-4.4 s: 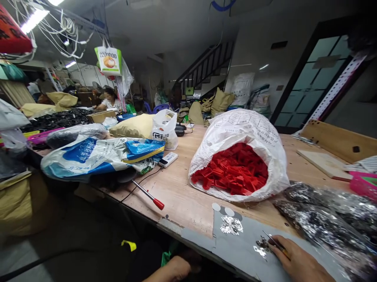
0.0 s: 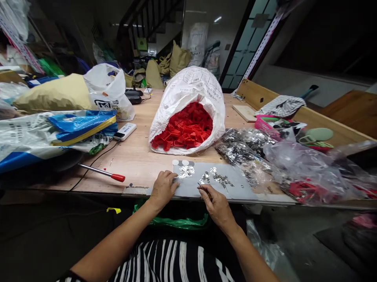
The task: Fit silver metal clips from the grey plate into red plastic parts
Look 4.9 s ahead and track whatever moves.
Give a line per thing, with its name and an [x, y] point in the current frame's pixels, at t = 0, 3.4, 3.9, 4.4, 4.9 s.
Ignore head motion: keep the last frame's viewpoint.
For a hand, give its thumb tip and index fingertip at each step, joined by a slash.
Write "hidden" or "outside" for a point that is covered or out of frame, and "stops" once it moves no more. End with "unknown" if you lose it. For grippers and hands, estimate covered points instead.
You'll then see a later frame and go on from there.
small yellow-handled screwdriver: [206, 193] hidden hidden [208, 182] [207, 183]
left hand: [177, 183]/[179, 177] [182, 174]/[186, 173] [168, 164]/[172, 163] [162, 159]/[164, 155] [166, 152]/[165, 145]

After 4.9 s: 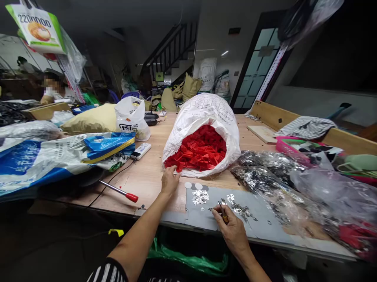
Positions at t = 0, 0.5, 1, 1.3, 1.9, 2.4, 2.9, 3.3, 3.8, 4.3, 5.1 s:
small yellow-handled screwdriver: [223, 213] [224, 212] [216, 209] [210, 211] [211, 215] [208, 218] [207, 221] [207, 224] [210, 225] [217, 220] [218, 229]
red plastic housing: [178, 168] [181, 174] [190, 200] [193, 207] [190, 219] [192, 225] [193, 227] [193, 228] [196, 240] [201, 224] [200, 231]
silver metal clip: [210, 209] [211, 208] [205, 203] [201, 206] [196, 211] hidden hidden hidden hidden hidden hidden
left hand: [179, 173]/[178, 167] [185, 176]/[184, 172] [190, 204]/[194, 193] [194, 212]/[197, 200] [187, 208]/[196, 209] [190, 210]/[198, 222] [192, 213]/[199, 224] [192, 215]/[201, 213] [199, 222]/[206, 213] [204, 238]/[204, 214] [203, 238]/[205, 224]
right hand: [214, 210]/[215, 212] [216, 210]/[214, 210] [208, 206]/[207, 206] [204, 209]/[202, 209] [203, 214]/[200, 212] [204, 219]/[196, 216] [202, 222]/[198, 221] [204, 224]/[196, 222] [200, 230]/[200, 231] [207, 222]/[207, 221] [208, 229]/[209, 231]

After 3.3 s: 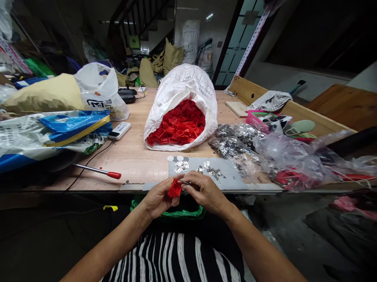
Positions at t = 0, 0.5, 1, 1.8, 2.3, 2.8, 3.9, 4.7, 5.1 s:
small yellow-handled screwdriver: [187, 183] [189, 184] [195, 180] [195, 187] [194, 193] [192, 179] [187, 181] stops
red plastic housing: [175, 189] [177, 197] [181, 185] [181, 190] [181, 198] [172, 187] stops
left hand: [174, 179]/[182, 177] [180, 183]/[186, 177] [184, 194]/[184, 177] [183, 195]/[185, 185] [183, 205]/[185, 194] [175, 192]/[174, 183] [175, 191]/[175, 182] [178, 194]/[178, 185] [179, 193]/[177, 184]
right hand: [184, 184]/[177, 184] [181, 190]/[181, 190] [187, 183]/[187, 182] [187, 188]/[189, 190] [187, 198]/[185, 194] [184, 181]/[183, 179] [180, 183]/[182, 180] [181, 187]/[183, 184] [179, 187]/[182, 184]

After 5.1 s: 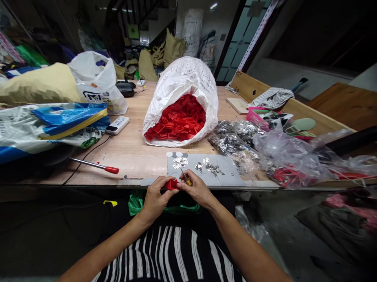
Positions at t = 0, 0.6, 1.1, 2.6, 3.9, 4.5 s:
small yellow-handled screwdriver: [187, 179] [187, 183] [183, 184] [187, 183] [203, 167] [200, 170]
left hand: [177, 189]/[176, 179] [173, 181]/[177, 171] [174, 183]/[177, 172] [173, 177]/[175, 179] [178, 158]/[176, 157] [197, 167]/[195, 171]
right hand: [178, 182]/[181, 180] [185, 184]/[181, 181] [183, 185]/[179, 183] [184, 182]/[178, 179] [203, 168]/[202, 168] [198, 169]/[197, 170]

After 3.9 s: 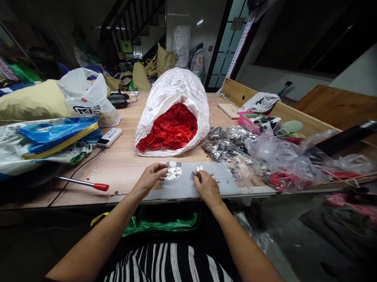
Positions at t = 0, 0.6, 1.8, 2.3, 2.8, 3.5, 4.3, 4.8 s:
tangled silver metal clips: [194, 172] [187, 176] [187, 175] [186, 176] [186, 176] [186, 178] stops
left hand: [170, 169]/[169, 168] [191, 177]/[189, 181] [185, 177]/[186, 177] [185, 177]/[185, 178] [181, 177]/[184, 178] [178, 179]/[184, 180] [180, 182]/[186, 182] [182, 179]/[184, 179]
right hand: [197, 177]/[196, 177] [192, 178]/[191, 179] [192, 176]/[191, 177] [192, 177]/[191, 178] [190, 177]/[190, 179] [190, 179]/[191, 181] [189, 178]/[191, 177] [189, 180]/[189, 180]

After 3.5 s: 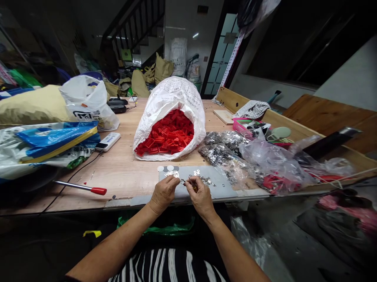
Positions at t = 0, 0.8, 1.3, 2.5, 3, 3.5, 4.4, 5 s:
small yellow-handled screwdriver: [194, 184] [194, 181] [192, 182] [189, 189] [189, 192] [191, 187] [195, 189] [194, 188]
tangled silver metal clips: [183, 182] [183, 183] [182, 183] [181, 185] [182, 192] [182, 186] stops
left hand: [175, 182]/[181, 183] [177, 185]/[183, 186] [179, 183]/[181, 182] [179, 185]/[180, 184] [184, 188]/[180, 189] [180, 188]/[180, 189] stops

